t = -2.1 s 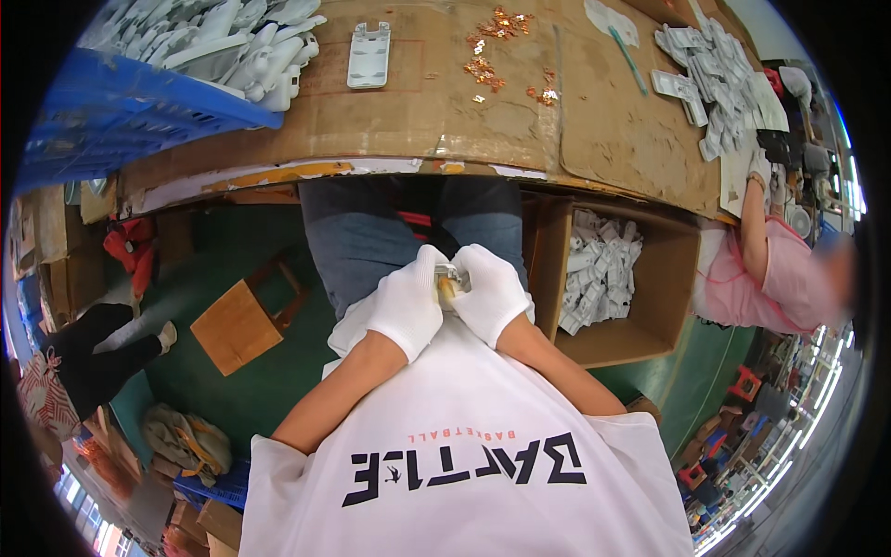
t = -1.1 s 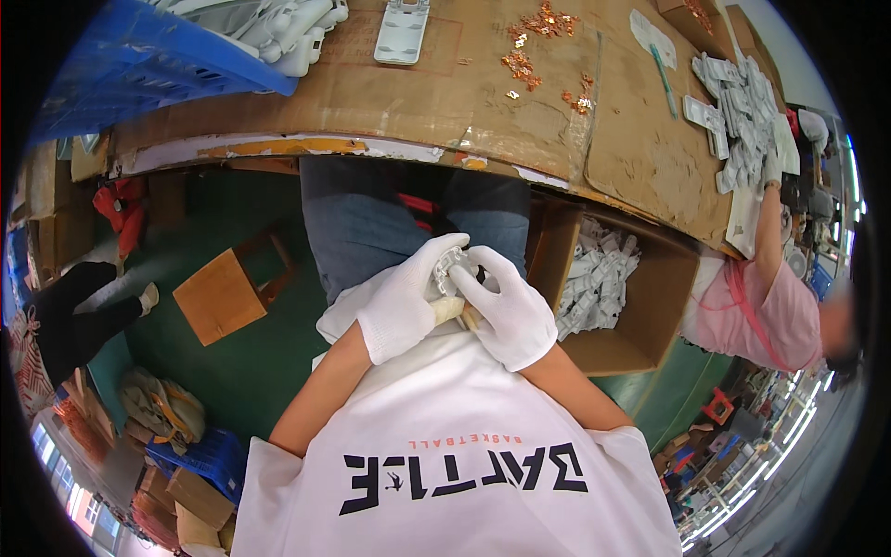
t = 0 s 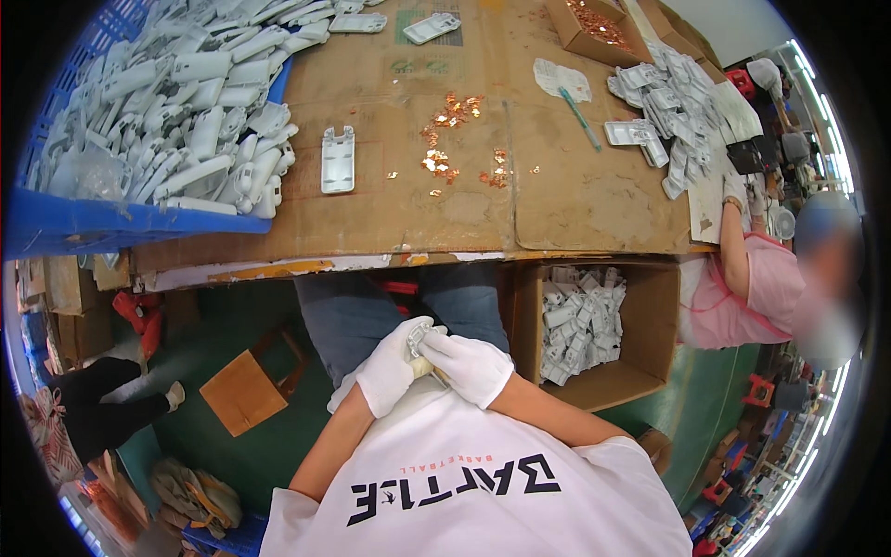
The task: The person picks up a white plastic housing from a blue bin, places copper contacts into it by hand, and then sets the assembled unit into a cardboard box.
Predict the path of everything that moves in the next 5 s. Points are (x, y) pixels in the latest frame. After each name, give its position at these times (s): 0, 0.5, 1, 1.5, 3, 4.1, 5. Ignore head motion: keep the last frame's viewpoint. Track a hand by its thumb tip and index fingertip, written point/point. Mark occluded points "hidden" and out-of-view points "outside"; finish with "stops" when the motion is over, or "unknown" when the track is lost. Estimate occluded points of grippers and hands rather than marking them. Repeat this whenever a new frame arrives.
white plastic housing: (420, 343) (446, 270) (476, 239) (582, 136) hidden hidden hidden
white plastic housing: (432, 26) (432, 26) (432, 26) (432, 26) (402, 250) (409, 266) (403, 257)
left hand: (442, 361)/(432, 322) (452, 304)/(454, 242) (484, 269)/(484, 210) (594, 154)/(575, 114) (412, 241)/(407, 213) (418, 270)/(408, 225) (403, 264)/(404, 256)
right hand: (437, 367)/(423, 350) (480, 312)/(468, 285) (491, 278)/(484, 240) (596, 167)/(590, 135) (441, 128)/(425, 125) (440, 124)/(431, 123) (420, 193)/(409, 183)

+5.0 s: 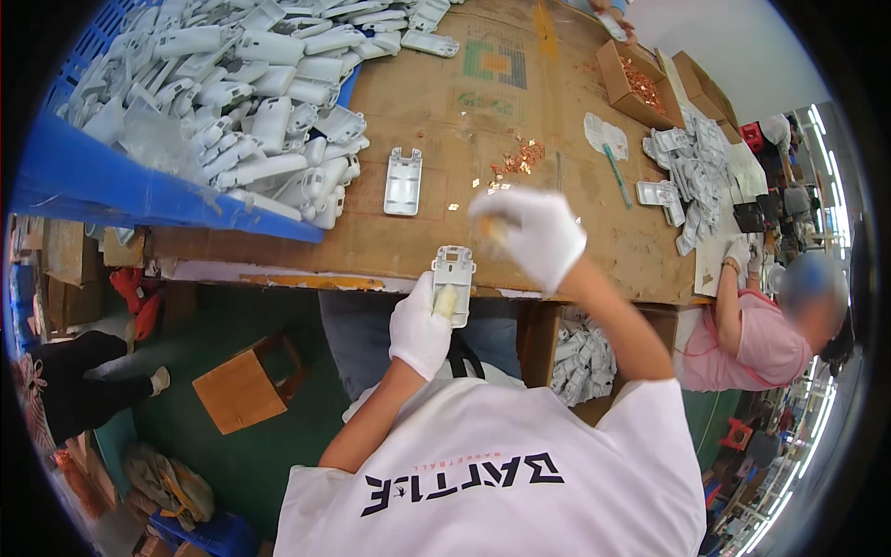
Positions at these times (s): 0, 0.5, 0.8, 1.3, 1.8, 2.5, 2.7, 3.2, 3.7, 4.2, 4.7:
white plastic housing: (451, 284) (469, 321) (467, 339) (477, 353) (469, 349) (467, 371) (463, 374) (465, 381) (468, 383) (460, 388) (453, 372)
left hand: (451, 292)/(450, 283) (464, 329)/(449, 303) (462, 343)/(447, 317) (466, 357)/(460, 333) (454, 359)/(457, 331) (460, 381)/(460, 362) (453, 380)/(455, 365) (448, 377)/(448, 366) (449, 384)/(454, 368) (442, 381)/(444, 369) (443, 371)/(443, 356)
right hand: (485, 229)/(476, 218) (471, 318)/(475, 307) (467, 326)/(471, 308) (471, 349)/(467, 337) (468, 349)/(467, 336) (465, 376)/(471, 371) (463, 383)/(468, 373) (464, 390)/(462, 379) (462, 389)/(464, 379) (454, 387)/(460, 378) (466, 404)/(458, 376)

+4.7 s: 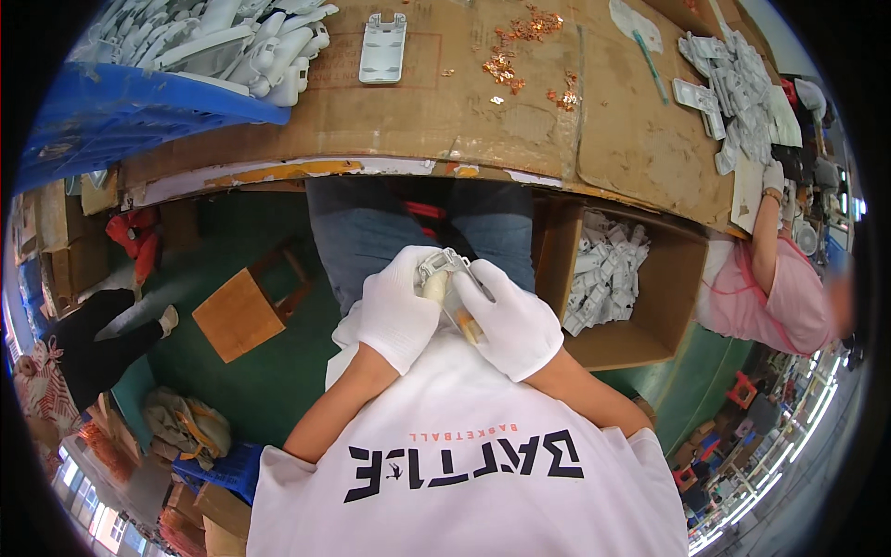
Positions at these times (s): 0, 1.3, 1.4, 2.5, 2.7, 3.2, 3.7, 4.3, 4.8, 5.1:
white plastic housing: hidden outside outside (475, 180) (466, 188) (465, 174) (444, 197) (467, 292) (516, 229) hidden
left hand: (440, 274)/(441, 255) (408, 133)/(422, 116) (406, 131)/(418, 113) (488, 194)/(483, 137) (477, 201)/(479, 160) (463, 194)/(454, 181) (452, 214)/(430, 201) (452, 293)/(457, 274) (457, 258)/(456, 200) (432, 245)/(440, 211)
right hand: (468, 316)/(459, 281) outside outside (557, 63)/(545, 56) (560, 74)/(543, 63) (525, 101)/(518, 87) (455, 186)/(463, 167) (475, 293)/(472, 280) (561, 215)/(555, 203) (709, 34)/(725, 33)

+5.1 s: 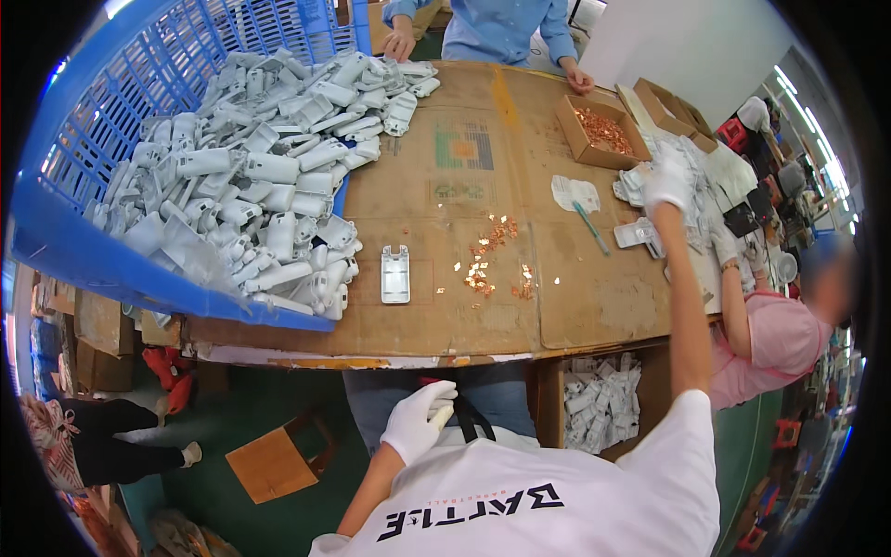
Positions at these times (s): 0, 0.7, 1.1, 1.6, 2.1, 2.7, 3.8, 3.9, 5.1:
white plastic housing: hidden (423, 179) (431, 325) (445, 368) (455, 348) (465, 404) hidden hidden hidden
left hand: (447, 410)/(451, 385) (422, 328)/(425, 299) (426, 316)/(440, 311) (450, 375)/(441, 334) (466, 353)/(444, 333) (471, 413)/(457, 389) (478, 385)/(484, 360) (481, 384)/(488, 361) (450, 327)/(446, 306)
right hand: (640, 166)/(654, 154) (441, 201)/(424, 188) (535, 264)/(530, 247) (528, 237)/(523, 232) (472, 343)/(472, 332) (473, 398)/(469, 388) (502, 155)/(490, 127) (458, 159)/(434, 135) (507, 222)/(494, 221)

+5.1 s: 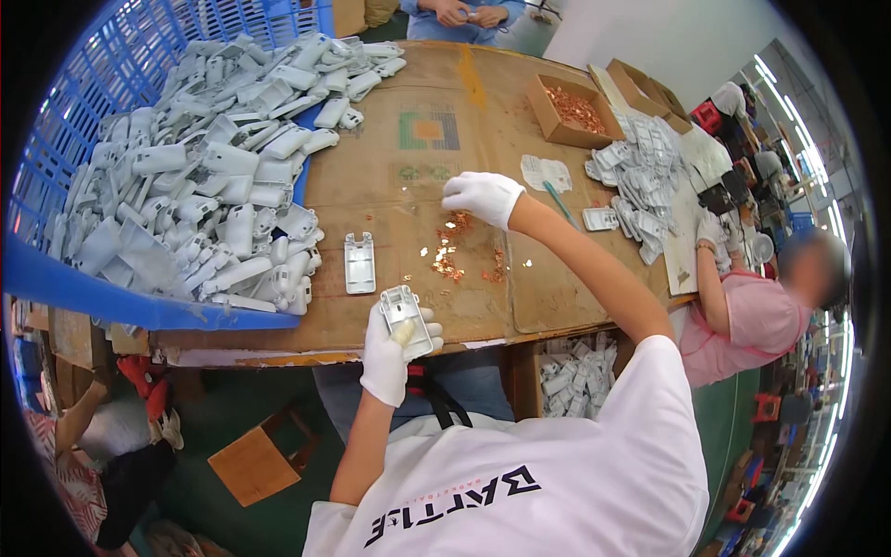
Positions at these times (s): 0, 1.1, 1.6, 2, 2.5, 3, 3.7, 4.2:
white plastic housing: (405, 322) (405, 336) (455, 408) (467, 431) (469, 434) (454, 425) (453, 398) (474, 367)
left hand: (412, 321)/(406, 299) (412, 342)/(393, 332) (450, 415)/(445, 397) (458, 431)/(456, 422) (455, 433)/(456, 427) (446, 419)/(445, 413) (447, 397)/(450, 386) (479, 387)/(473, 350)
right hand: (465, 207)/(452, 207) (412, 337)/(416, 326) (459, 402)/(452, 391) (474, 430)/(468, 417) (470, 430)/(466, 424) (466, 448)/(463, 411) (463, 428)/(455, 397) (485, 399)/(484, 367)

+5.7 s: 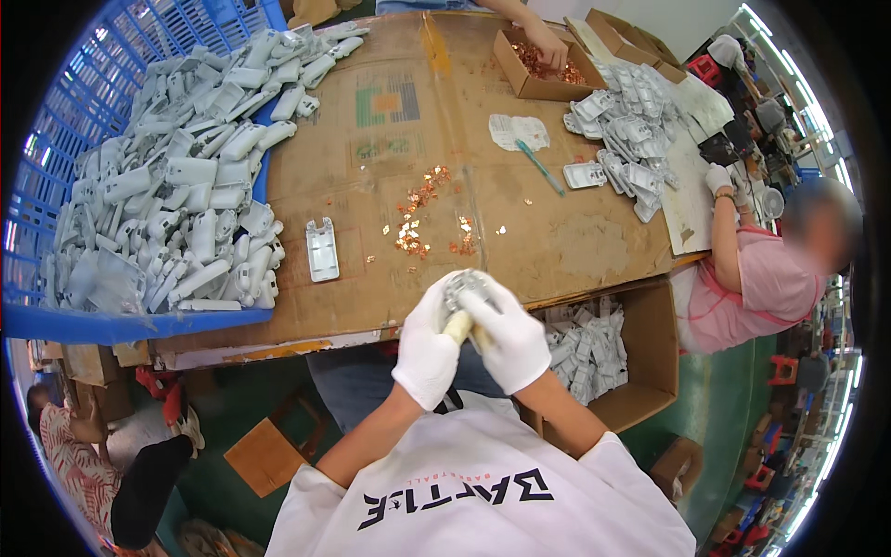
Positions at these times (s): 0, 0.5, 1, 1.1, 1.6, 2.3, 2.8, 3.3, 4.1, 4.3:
white plastic housing: (469, 295) (622, 74) hidden hidden hidden hidden hidden hidden hidden hidden
white plastic housing: hidden hidden (283, 174) (315, 202) (410, 349) (398, 353) (406, 359) (407, 317) (422, 374) (442, 398)
left hand: (474, 312)/(467, 272) (414, 345)/(415, 317) (305, 310)/(298, 277) (288, 284)/(295, 245) (407, 350)/(421, 326) (405, 362)/(393, 313) (413, 365)/(398, 311) (414, 320)/(401, 307) (427, 387)/(411, 367) (432, 403)/(433, 385)
right hand: (477, 319)/(467, 291) (601, 87)/(603, 65) (311, 170)/(297, 169) (356, 185)/(334, 183) (450, 210)/(454, 195) (454, 191)/(448, 184) (465, 193)/(460, 192) (449, 216)/(445, 208) (426, 369)/(422, 356) (448, 399)/(449, 393)

